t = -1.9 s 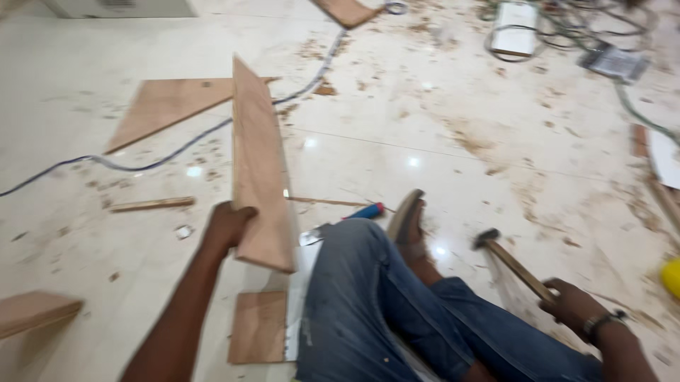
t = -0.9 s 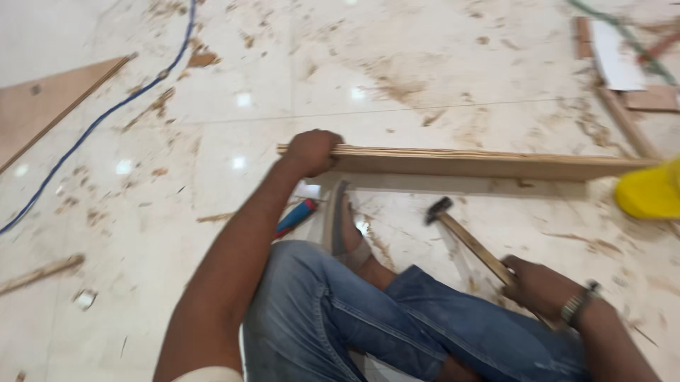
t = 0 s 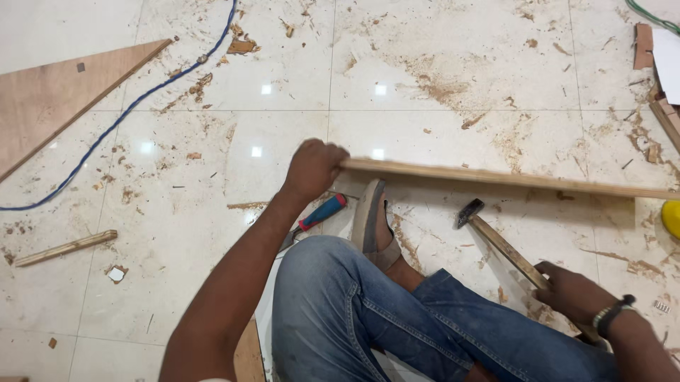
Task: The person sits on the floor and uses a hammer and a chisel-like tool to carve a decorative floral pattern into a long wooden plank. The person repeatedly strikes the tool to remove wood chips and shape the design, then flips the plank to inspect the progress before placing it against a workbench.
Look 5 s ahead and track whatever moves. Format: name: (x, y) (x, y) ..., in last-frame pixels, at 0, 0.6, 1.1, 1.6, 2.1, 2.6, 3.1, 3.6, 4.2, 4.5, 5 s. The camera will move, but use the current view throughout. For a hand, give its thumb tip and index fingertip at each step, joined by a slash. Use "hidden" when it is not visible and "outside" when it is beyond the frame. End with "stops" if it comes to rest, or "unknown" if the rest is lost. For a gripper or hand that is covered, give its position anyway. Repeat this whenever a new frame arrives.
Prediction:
long plywood plank with floral print: (505, 180) (502, 180) (484, 172) (491, 163) stops
wooden-handled hammer: (512, 256) (513, 252) (513, 247) (510, 249) (523, 233) (527, 219) (517, 222) (512, 221) stops
chisel with blue and red handle: (309, 221) (309, 221) (309, 221) (295, 204) (277, 185) (373, 51) (397, 79) (417, 85) (419, 88) (417, 88) (413, 89)
left hand: (341, 170)/(345, 161) (351, 174)/(355, 161) (343, 176)/(341, 154) (340, 203)/(323, 164) (298, 173)/(285, 161) (413, 15)/(402, 40) (434, 54)/(429, 63) (458, 66)/(450, 59) (460, 72)/(452, 71) stops
right hand: (536, 293)/(540, 272) (537, 288)/(543, 275) (536, 284)/(543, 273) (531, 286)/(544, 290) (526, 272)/(532, 277) (531, 259)/(535, 264) (520, 263)/(524, 263) (515, 263)/(519, 263) stops

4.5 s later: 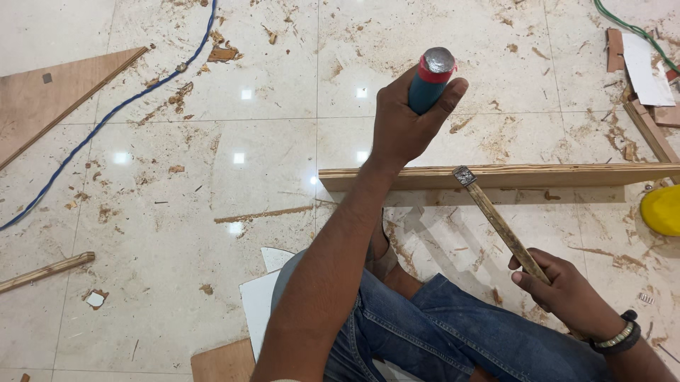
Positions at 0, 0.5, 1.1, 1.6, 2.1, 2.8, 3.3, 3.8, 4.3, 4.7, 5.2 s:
wooden-handled hammer: (505, 231) (504, 232) (504, 233) (505, 230) (533, 217) (537, 138) (657, 79) (523, 143) (599, 102) (507, 166) (577, 184)
chisel with blue and red handle: (421, 105) (417, 107) (414, 109) (414, 111) (414, 118) (418, 124) (419, 121) (426, 124) (423, 127) (419, 142) (350, 121)
left hand: (462, 87)/(449, 90) (460, 87)/(449, 86) (457, 91)/(445, 91) (455, 92)/(445, 91) (455, 100)/(445, 98) (456, 103)/(448, 100) (455, 109)/(447, 99) (458, 110)/(451, 105) (457, 118)/(450, 107) (450, 129)/(441, 125) (383, 88)/(373, 99)
right hand: (510, 274)/(513, 273) (511, 274)/(513, 273) (510, 275)/(513, 275) (516, 271)/(522, 281) (533, 259)/(523, 250) (610, 244)/(620, 186) (603, 221)/(622, 153) (574, 233)/(585, 161) (575, 223)/(610, 149) (535, 239)/(547, 171) (578, 251)/(606, 200)

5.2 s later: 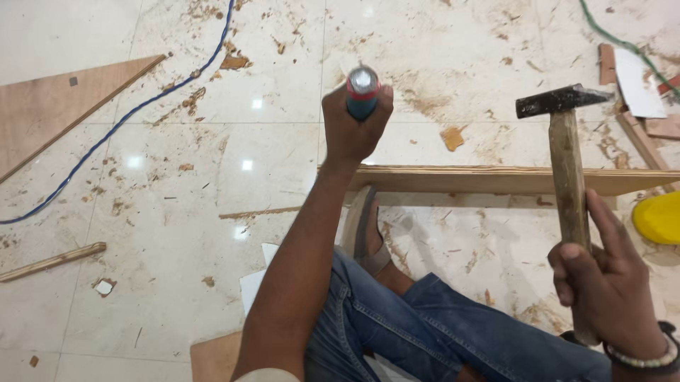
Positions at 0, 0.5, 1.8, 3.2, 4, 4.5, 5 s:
wooden-handled hammer: (569, 191) (546, 190) (545, 193) (459, 137) (453, 119) (517, 82) (416, 122)
chisel with blue and red handle: (359, 117) (377, 117) (372, 117) (377, 118) (380, 120) (379, 124) (387, 126)
left hand: (391, 92)/(381, 101) (409, 100)/(401, 105) (405, 98)/(395, 109) (408, 106)/(404, 105) (408, 108)/(405, 107) (408, 111)/(405, 111) (413, 121)/(406, 112)
right hand: (569, 254)/(596, 206) (550, 243)/(572, 197) (550, 248)/(570, 199) (538, 214)/(535, 156) (527, 205)/(525, 148) (536, 189)/(544, 128) (458, 181)/(461, 119)

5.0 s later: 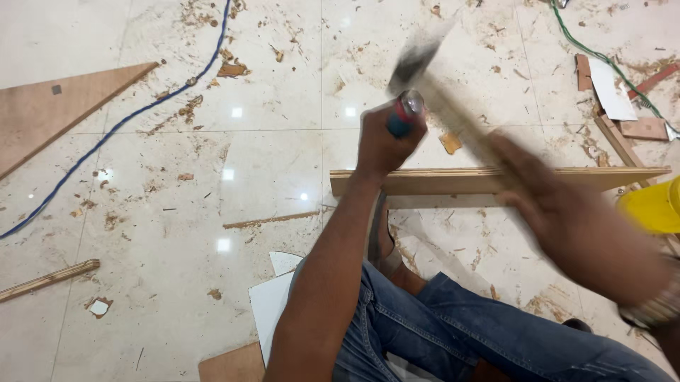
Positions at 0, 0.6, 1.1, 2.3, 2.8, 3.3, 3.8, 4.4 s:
long plywood plank with floral print: (491, 181) (491, 181) (491, 181) (489, 169) (513, 165) (529, 170) (515, 178) (505, 183)
wooden-handled hammer: (470, 133) (551, 215) (488, 251) stops
chisel with blue and red handle: (396, 131) (363, 128) (369, 130) (340, 134) (345, 128) (343, 138) (344, 142) (433, 125)
left hand: (424, 125)/(415, 116) (387, 101)/(375, 111) (392, 99)/(382, 118) (376, 121)/(355, 115) (379, 133)/(365, 124) (366, 155)/(356, 140) (362, 162)/(354, 148) (472, 103)/(452, 122)
right hand: (491, 187)/(487, 124) (568, 269)/(570, 248) (505, 278)/(503, 258) (471, 196)/(464, 185) (471, 190)/(450, 198) (505, 181)/(516, 180) (483, 183)/(496, 163) (486, 188)/(496, 170)

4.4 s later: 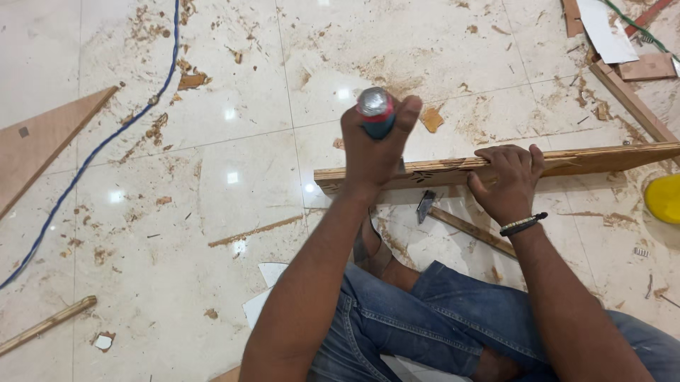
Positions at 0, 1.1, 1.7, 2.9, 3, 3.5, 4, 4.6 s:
long plywood plank with floral print: (489, 169) (476, 179) (470, 183) (467, 184) (465, 184) (466, 186) (457, 183) (454, 185)
chisel with blue and red handle: (382, 132) (403, 147) (338, 129) (344, 139) (349, 141) (353, 139) (356, 151) (317, 142)
left hand: (417, 104)/(403, 125) (438, 140)/(423, 151) (374, 107)/(364, 127) (379, 122)/(373, 120) (385, 128)/(376, 127) (385, 126)/(373, 133) (389, 130)/(372, 121) (351, 124)/(342, 133)
right hand: (471, 177)/(478, 156) (469, 185)/(471, 166) (469, 186)/(473, 172) (467, 187)/(471, 171) (466, 186)/(471, 171) stops

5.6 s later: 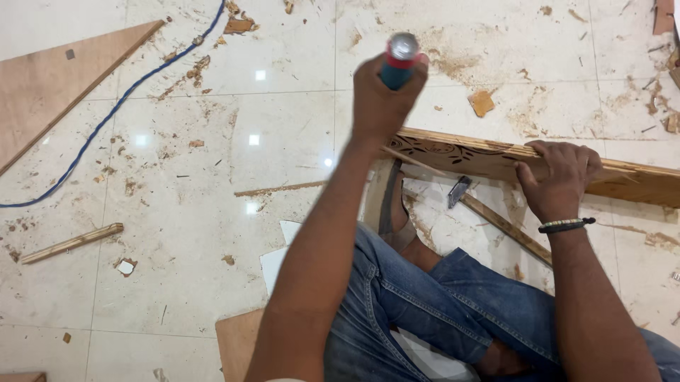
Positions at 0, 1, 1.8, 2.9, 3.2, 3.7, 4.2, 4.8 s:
long plywood plank with floral print: (521, 166) (530, 148) (530, 148) (530, 148) (530, 148) (556, 142) (534, 161) (526, 169)
wooden-handled hammer: (507, 227) (507, 227) (530, 199) (542, 77) (537, 61) (489, 102) (506, 116) (504, 128)
chisel with blue and red handle: (390, 88) (395, 95) (407, 94) (411, 88) (409, 89) (409, 104) (377, 87) (347, 81)
left hand: (427, 68)/(414, 77) (437, 80)/(426, 85) (440, 85)/(429, 83) (444, 81)/(430, 87) (440, 82)/(427, 89) (444, 101)/(427, 109) (414, 69)/(399, 87) (378, 51)/(369, 73)
right hand: (520, 170)/(533, 153) (488, 204)/(506, 192) (529, 198)/(527, 212) (531, 78)/(541, 101) (532, 94)/(544, 68) (485, 105)/(502, 117) (488, 123)/(508, 137) (487, 134)/(503, 144)

